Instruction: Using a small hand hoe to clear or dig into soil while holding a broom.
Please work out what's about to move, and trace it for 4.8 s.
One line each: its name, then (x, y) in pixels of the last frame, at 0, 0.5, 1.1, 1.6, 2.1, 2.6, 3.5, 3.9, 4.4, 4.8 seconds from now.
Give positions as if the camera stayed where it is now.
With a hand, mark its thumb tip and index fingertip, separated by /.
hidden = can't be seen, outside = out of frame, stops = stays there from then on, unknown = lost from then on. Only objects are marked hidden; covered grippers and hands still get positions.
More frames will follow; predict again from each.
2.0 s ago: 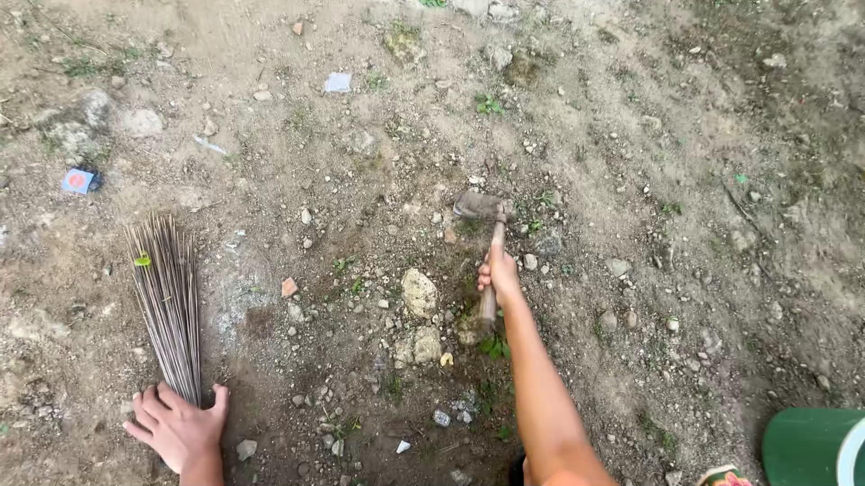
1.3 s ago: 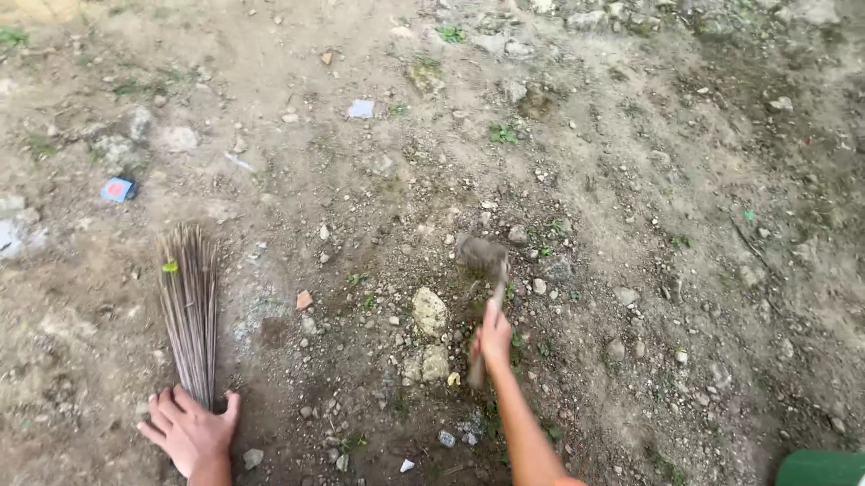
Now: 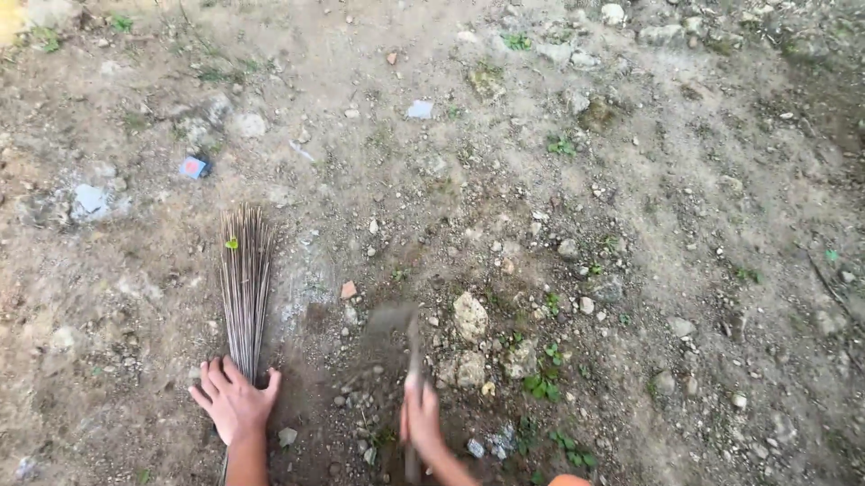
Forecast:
small hand hoe with wooden handle: (414, 371) (431, 293) (617, 259) (618, 263) (601, 276) (634, 264) (613, 271) (633, 278) (633, 281) (624, 287)
right hand: (413, 380)/(402, 386) (428, 303)/(423, 321) (615, 255)/(603, 279) (619, 261)/(606, 281) (594, 275)/(580, 296) (622, 266)/(622, 280) (602, 273)/(619, 282) (623, 289)/(637, 292) (629, 304)/(649, 303) (621, 309)/(637, 305)

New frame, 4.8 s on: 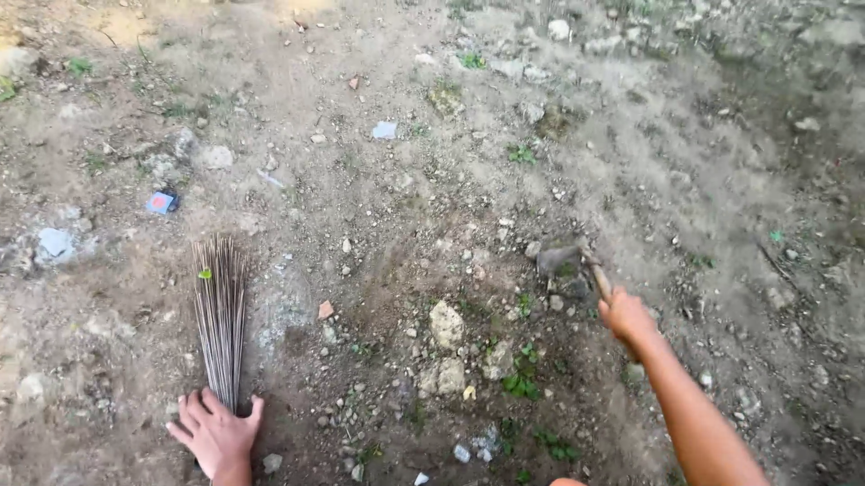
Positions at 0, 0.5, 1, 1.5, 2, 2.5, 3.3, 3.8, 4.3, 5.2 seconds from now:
small hand hoe with wooden handle: (600, 281) (621, 252) (591, 257) (610, 261) (535, 235) (343, 293) (287, 311) (393, 250) (414, 224) (371, 249)
stick broom: (222, 333) (222, 333) (222, 333) (222, 333) (222, 333) (222, 333) (237, 260) (211, 227) stops
left hand: (258, 394)/(201, 388) (257, 395)/(199, 389) (258, 395)/(202, 390) (257, 397)/(200, 389) (258, 402)/(202, 396) (260, 399)/(215, 398) (241, 289)/(208, 295) (245, 259)/(209, 245) (246, 256)/(209, 247) (248, 271)/(214, 256)
right hand: (599, 302)/(615, 297) (617, 273)/(630, 272) (588, 273)/(606, 265) (607, 274)/(613, 279) (524, 243)/(514, 261) (359, 307)/(330, 285) (291, 330)/(294, 329) (397, 263)/(401, 268) (397, 248)/(401, 257) (367, 263)/(366, 275)

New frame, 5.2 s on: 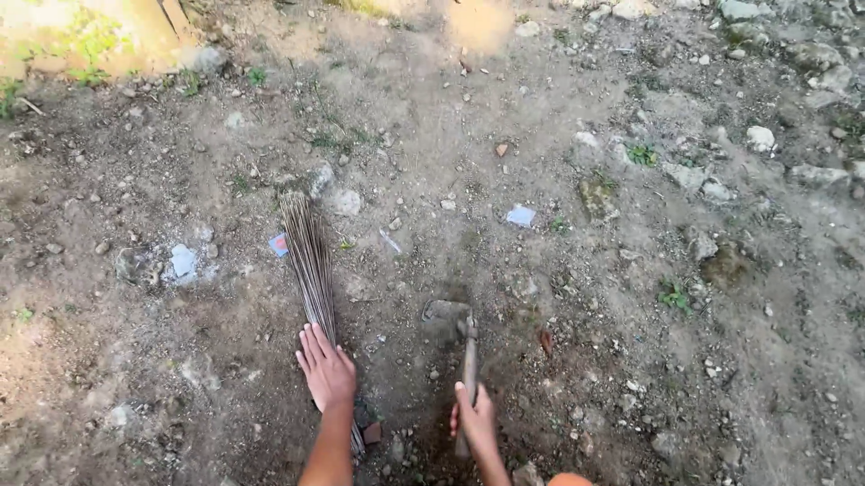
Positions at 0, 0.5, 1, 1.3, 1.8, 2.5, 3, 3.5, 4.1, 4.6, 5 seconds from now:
small hand hoe with wooden handle: (470, 362) (494, 261) (491, 316) (499, 270) (487, 344) (508, 277) (533, 257) (450, 279) (457, 275) (535, 295) (593, 244)
right hand: (462, 380)/(456, 390) (490, 257)/(483, 277) (482, 329)/(485, 343) (487, 276)/(490, 290) (482, 366)/(489, 373) (497, 298)/(509, 298) (518, 279)/(521, 285) (446, 299)/(448, 304) (447, 288)/(453, 297) (523, 315)/(533, 323) (584, 251)/(587, 265)

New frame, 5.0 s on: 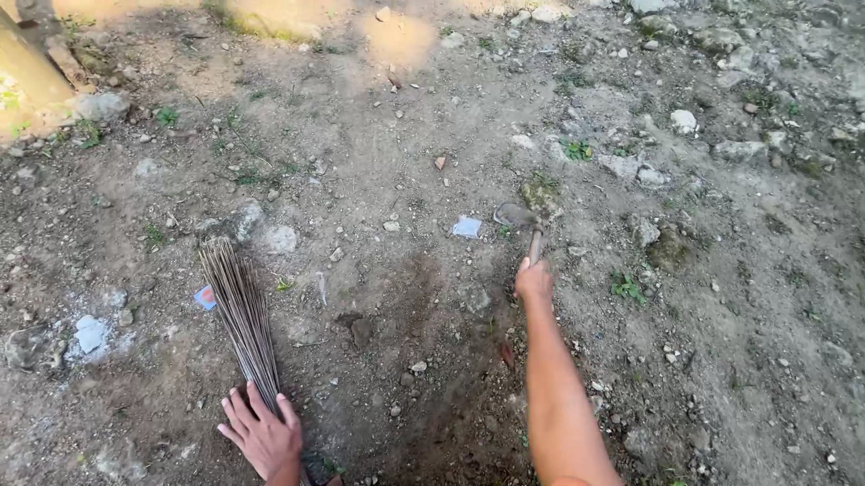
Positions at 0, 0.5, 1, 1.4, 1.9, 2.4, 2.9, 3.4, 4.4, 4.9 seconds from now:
small hand hoe with wooden handle: (534, 248) (533, 315) (529, 261) (535, 344) (546, 322) (574, 349) (653, 325) (670, 287) (611, 351) (605, 300)
left hand: (277, 392)/(244, 379) (276, 391)/(242, 379) (281, 395)/(248, 383) (281, 395)/(245, 382) (274, 402)/(239, 390) (276, 400)/(242, 390) (283, 400)/(245, 392) (285, 396)/(251, 390) (277, 399)/(238, 390) (263, 408)/(225, 398)
right hand: (526, 257)/(532, 270) (533, 330)/(534, 345) (525, 275)/(539, 282) (535, 362)/(550, 368) (531, 338)/(537, 344) (562, 371)/(564, 377) (639, 338)/(644, 355) (655, 294)/(656, 311) (595, 371)/(610, 385) (584, 300)/(608, 314)

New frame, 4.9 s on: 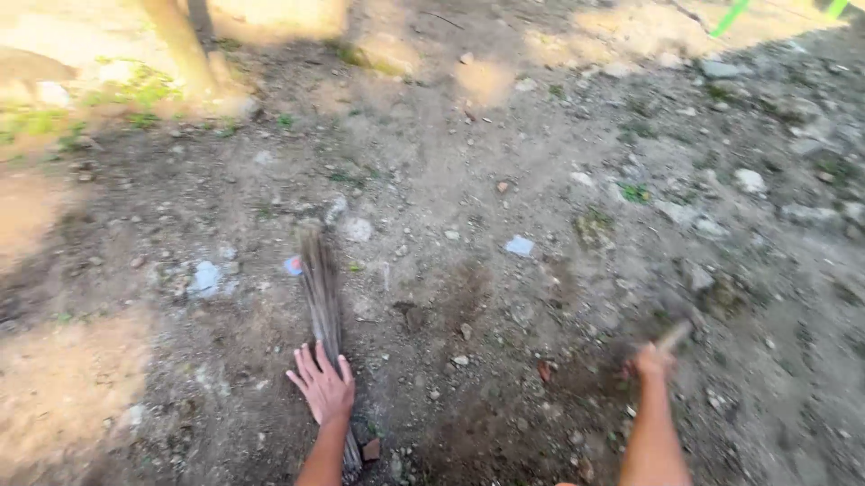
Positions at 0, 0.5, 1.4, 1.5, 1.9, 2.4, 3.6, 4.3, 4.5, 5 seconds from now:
small hand hoe with wooden handle: (670, 337) (533, 354) (416, 223) (420, 230) (396, 181) (406, 171) (410, 157) (418, 161) (392, 186) (401, 220)
left hand: (342, 354)/(315, 338) (352, 354)/(320, 335) (363, 355)/(340, 338) (362, 355)/(340, 339) (360, 355)/(337, 339) (359, 361)/(340, 342) stops
right hand: (648, 333)/(671, 353) (516, 388)/(523, 397) (409, 243)/(415, 257) (411, 227)/(415, 241) (386, 191)/(389, 210) (398, 184)/(397, 198) (404, 168)/(404, 187) (407, 177)/(408, 196) (399, 185)/(405, 205) (398, 241)/(407, 259)

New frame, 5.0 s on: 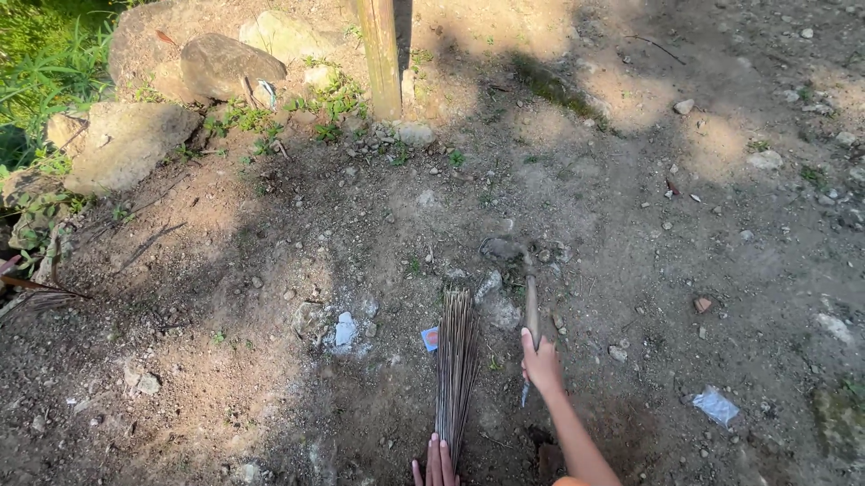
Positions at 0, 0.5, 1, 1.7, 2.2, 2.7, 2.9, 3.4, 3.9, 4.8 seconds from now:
small hand hoe with wooden handle: (531, 300) (539, 301) (552, 327) (565, 356) outside outside outside outside outside outside
left hand: (454, 456)/(438, 430) (456, 458)/(438, 431) (458, 458)/(439, 431) (455, 464)/(440, 426) (454, 464)/(438, 429) (446, 473)/(428, 436) (445, 475)/(426, 437) (443, 476)/(426, 437) (446, 475)/(427, 437) (447, 482)/(428, 441)
right hand: (523, 325)/(527, 346) (529, 330)/(531, 352) (541, 350)/(538, 373) (551, 379)/(552, 404) outside outside outside outside outside outside

